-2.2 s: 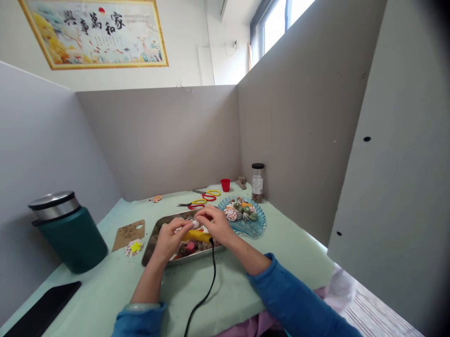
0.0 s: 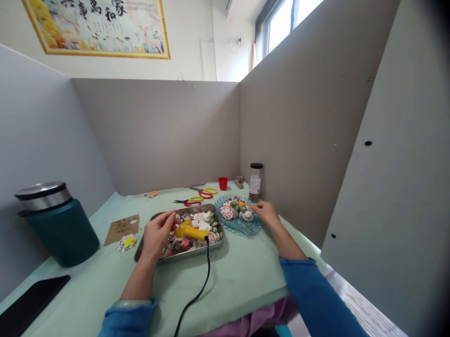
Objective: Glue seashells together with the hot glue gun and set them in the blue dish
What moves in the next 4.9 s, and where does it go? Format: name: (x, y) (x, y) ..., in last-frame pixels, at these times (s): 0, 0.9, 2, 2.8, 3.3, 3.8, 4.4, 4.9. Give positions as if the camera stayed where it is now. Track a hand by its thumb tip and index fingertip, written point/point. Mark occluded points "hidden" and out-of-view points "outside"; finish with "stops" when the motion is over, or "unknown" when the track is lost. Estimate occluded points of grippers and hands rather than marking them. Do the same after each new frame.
yellow hot glue gun: (191, 231) (191, 231) (191, 231) (192, 223) (209, 194) (211, 196) (206, 198) (206, 202)
left hand: (177, 214)/(177, 212) (176, 213)/(176, 212) (176, 215)/(177, 213) (156, 208)/(163, 214) (176, 215)/(180, 214) (182, 217)/(183, 219) (185, 213)/(182, 211) (190, 217)/(191, 216)
right hand: (250, 207)/(252, 210) (254, 219)/(254, 221) (252, 210)/(251, 211) (196, 227)/(197, 225) (206, 205)/(211, 209) (207, 204)/(212, 208) (195, 212)/(196, 206) (195, 215)/(197, 214)

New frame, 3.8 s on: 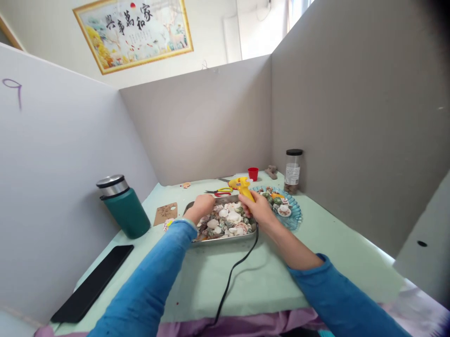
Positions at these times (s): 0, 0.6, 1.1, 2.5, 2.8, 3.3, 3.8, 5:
yellow hot glue gun: (241, 186) (236, 188) (236, 192) (229, 202) stops
small grayish seashell: hidden (220, 201) (222, 205) (205, 199) (205, 199) (205, 199) (205, 200) (207, 195)
left hand: (213, 206)/(215, 208) (216, 202)/(214, 201) (221, 207)/(222, 205) (205, 199)/(202, 199) (203, 198)/(201, 199) (202, 199)/(202, 200) (202, 199)/(201, 200) (206, 193)/(206, 194)
right hand: (238, 195)/(243, 198) (226, 201)/(227, 196) (226, 204)/(228, 204) (225, 215)/(223, 211) (226, 215)/(223, 213) (225, 214)/(223, 212) (226, 215)/(222, 213) (225, 211)/(225, 209)

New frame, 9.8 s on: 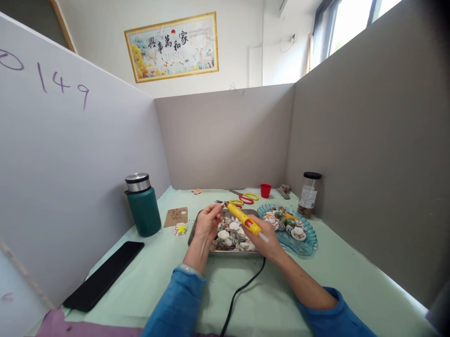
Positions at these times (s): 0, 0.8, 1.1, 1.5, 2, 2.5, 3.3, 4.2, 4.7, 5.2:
yellow hot glue gun: (245, 218) (244, 219) (243, 219) (244, 219) (244, 219) (242, 221) (254, 210) (233, 240) stops
small grayish seashell: (223, 206) (223, 206) (223, 206) (223, 204) (223, 205) (222, 206) (222, 203) (221, 202) (228, 206) (233, 212)
left hand: (223, 205)/(220, 205) (223, 205)/(220, 206) (223, 206)/(220, 206) (222, 205)/(219, 206) (223, 206)/(220, 206) (223, 206)/(221, 206) (220, 205)/(219, 205) (219, 205)/(217, 204) (227, 208)/(224, 208) (233, 211)/(231, 212)
right hand: (244, 227)/(241, 224) (245, 227)/(241, 225) (245, 227)/(241, 224) (246, 227)/(241, 224) (246, 227)/(241, 223) (246, 228)/(240, 225) (250, 219)/(250, 217) (253, 232)/(248, 233) (242, 211)/(239, 214) (240, 210)/(236, 209)

